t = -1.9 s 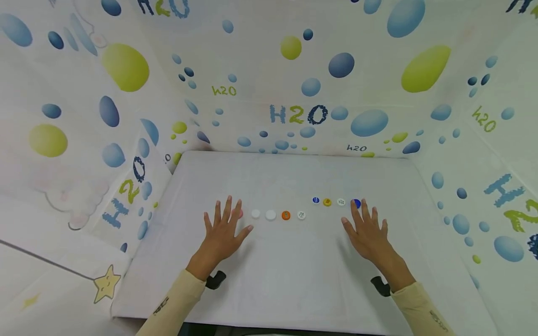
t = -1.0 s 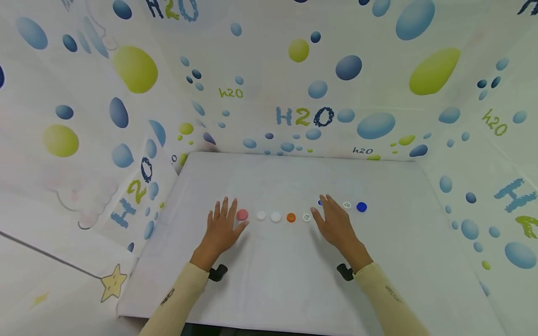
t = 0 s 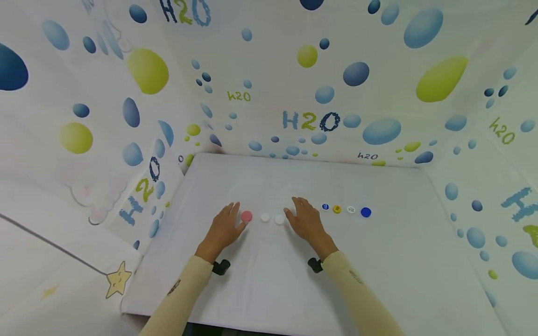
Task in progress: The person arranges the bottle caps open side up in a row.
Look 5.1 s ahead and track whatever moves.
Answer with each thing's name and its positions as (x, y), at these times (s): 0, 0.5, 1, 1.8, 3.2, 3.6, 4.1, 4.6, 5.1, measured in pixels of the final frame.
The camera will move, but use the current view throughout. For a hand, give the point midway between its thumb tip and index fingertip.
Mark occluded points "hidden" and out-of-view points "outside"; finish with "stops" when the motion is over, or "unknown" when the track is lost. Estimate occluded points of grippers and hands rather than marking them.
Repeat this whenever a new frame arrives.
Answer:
right hand: (283, 203) (269, 205) (259, 208) (250, 212) (244, 215) stops

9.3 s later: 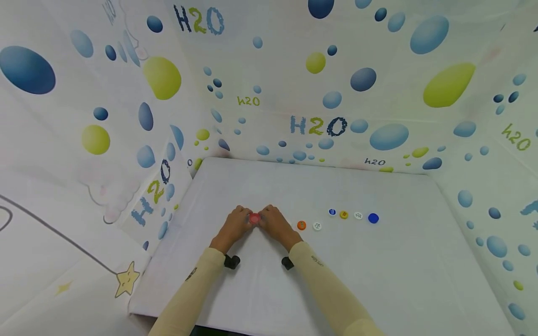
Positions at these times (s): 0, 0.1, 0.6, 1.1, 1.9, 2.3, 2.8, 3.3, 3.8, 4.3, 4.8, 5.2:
left hand: (247, 220) (247, 220) (247, 220) (254, 218) (265, 219) (266, 220) (264, 221) (264, 222) (263, 221) (262, 220) (264, 216) (265, 215)
right hand: (252, 219) (252, 219) (254, 217) (261, 214) (270, 219) (271, 219) (269, 221) (267, 221) (266, 221) (267, 221) (269, 218) (269, 216)

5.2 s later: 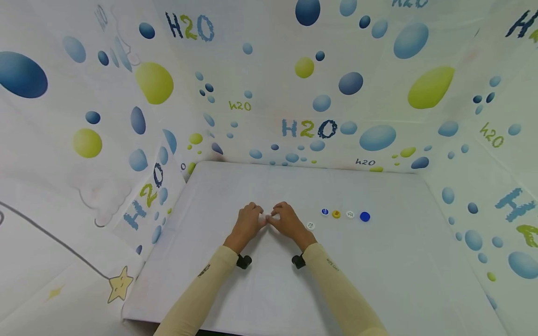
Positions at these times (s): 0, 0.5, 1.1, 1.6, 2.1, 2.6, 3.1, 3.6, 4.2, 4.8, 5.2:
left hand: (259, 217) (259, 216) (258, 216) (258, 217) (258, 219) (257, 221) (257, 222) (258, 223) (262, 221) (271, 221) (273, 223)
right hand: (262, 217) (262, 217) (261, 212) (260, 214) (260, 217) (261, 220) (261, 222) (261, 222) (266, 221) (276, 221) (277, 223)

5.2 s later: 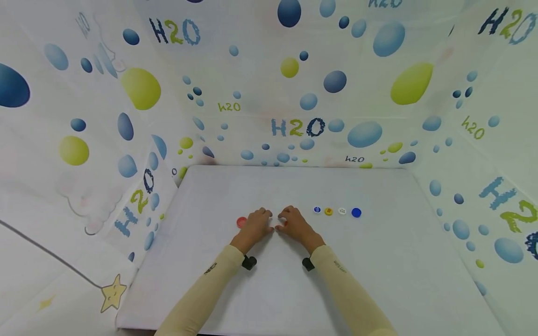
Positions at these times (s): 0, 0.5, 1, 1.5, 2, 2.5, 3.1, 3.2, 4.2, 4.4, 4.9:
larger white bottle cap: (274, 222) (274, 222) (275, 223) (274, 222) (274, 221) (274, 218) stops

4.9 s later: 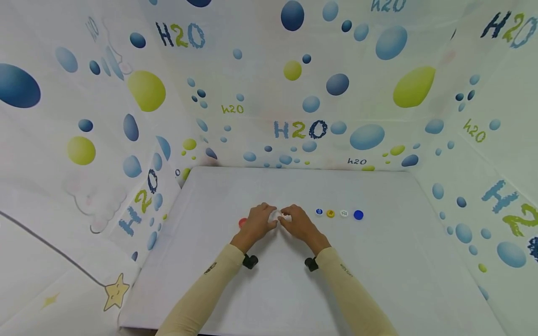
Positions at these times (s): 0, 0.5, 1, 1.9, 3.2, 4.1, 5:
left hand: (270, 216) (270, 217) (270, 220) (270, 222) (281, 226) stops
right hand: (273, 215) (273, 219) (273, 222) (273, 225) (283, 224) stops

